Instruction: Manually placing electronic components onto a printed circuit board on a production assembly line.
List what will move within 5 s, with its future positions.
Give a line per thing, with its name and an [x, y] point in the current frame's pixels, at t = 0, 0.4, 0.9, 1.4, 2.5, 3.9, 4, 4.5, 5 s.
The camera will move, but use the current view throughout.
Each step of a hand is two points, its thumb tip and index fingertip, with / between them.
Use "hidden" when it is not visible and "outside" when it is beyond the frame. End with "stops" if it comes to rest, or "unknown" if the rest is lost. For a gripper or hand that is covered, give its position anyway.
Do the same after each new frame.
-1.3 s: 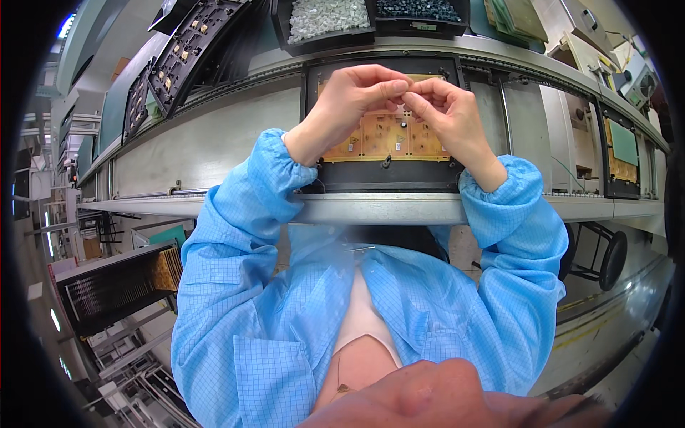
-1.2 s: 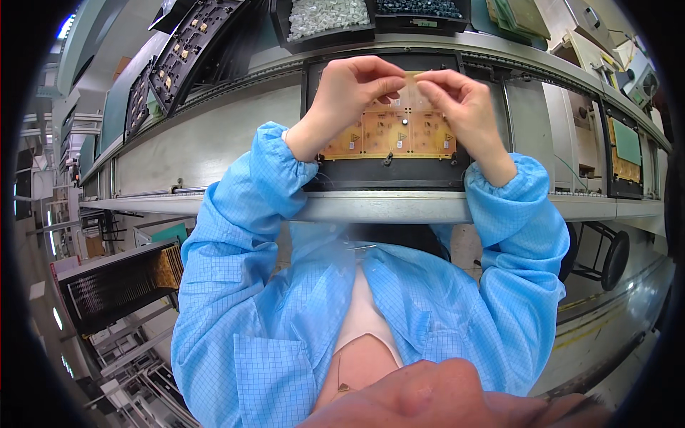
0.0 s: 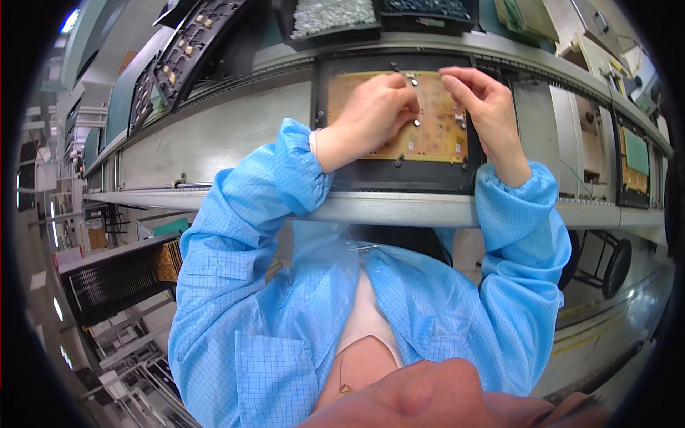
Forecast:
small dark capacitor: hidden [448, 86] [430, 88] [388, 72] [392, 74] [396, 78] stops
small white connector: hidden hidden hidden hidden [365, 57] hidden hidden hidden [405, 73]
small dark capacitor: hidden hidden hidden hidden hidden hidden hidden [443, 0] [466, 66]
left hand: [409, 112]/[409, 107] [367, 11]/[362, 8] [377, 3]/[374, 1] [417, 55]/[419, 49] [402, 56]/[406, 47] [413, 71]/[419, 65] [417, 69]/[423, 65] [419, 73]/[425, 70] [374, 16]/[374, 15]
right hand: [445, 81]/[440, 74] [468, 86]/[460, 75] [471, 100]/[461, 85] [449, 79]/[442, 69] [460, 75]/[447, 59] [452, 2]/outside outside outside [480, 68]/[471, 61]

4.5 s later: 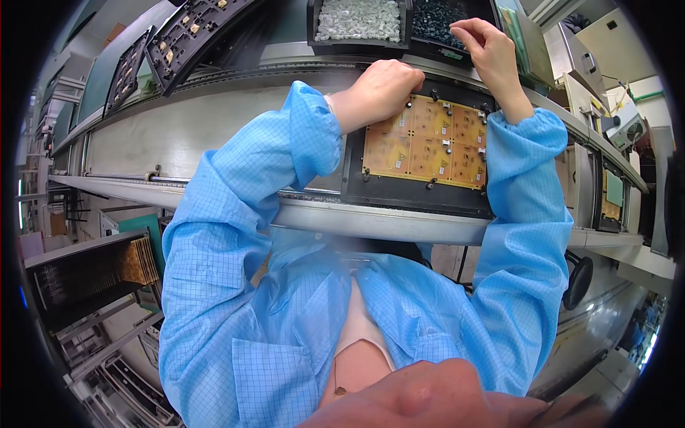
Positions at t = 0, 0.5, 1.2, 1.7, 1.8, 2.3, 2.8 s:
small dark capacitor: [451, 29] [460, 96] [444, 134] [435, 142] [437, 144] [432, 146] [430, 146]
left hand: [407, 93]/[412, 90] [374, 30]/[373, 29] [386, 21]/[380, 23] [403, 12]/[397, 11] [407, 7]/[399, 8] [413, 49]/[415, 41] [386, 100]/[392, 94]
right hand: [454, 27]/[457, 23] [469, 97]/[461, 89] [452, 136]/[448, 130] [454, 147]/[450, 139] [453, 146]/[451, 139] [450, 147]/[445, 140] [522, 140]/[525, 136]

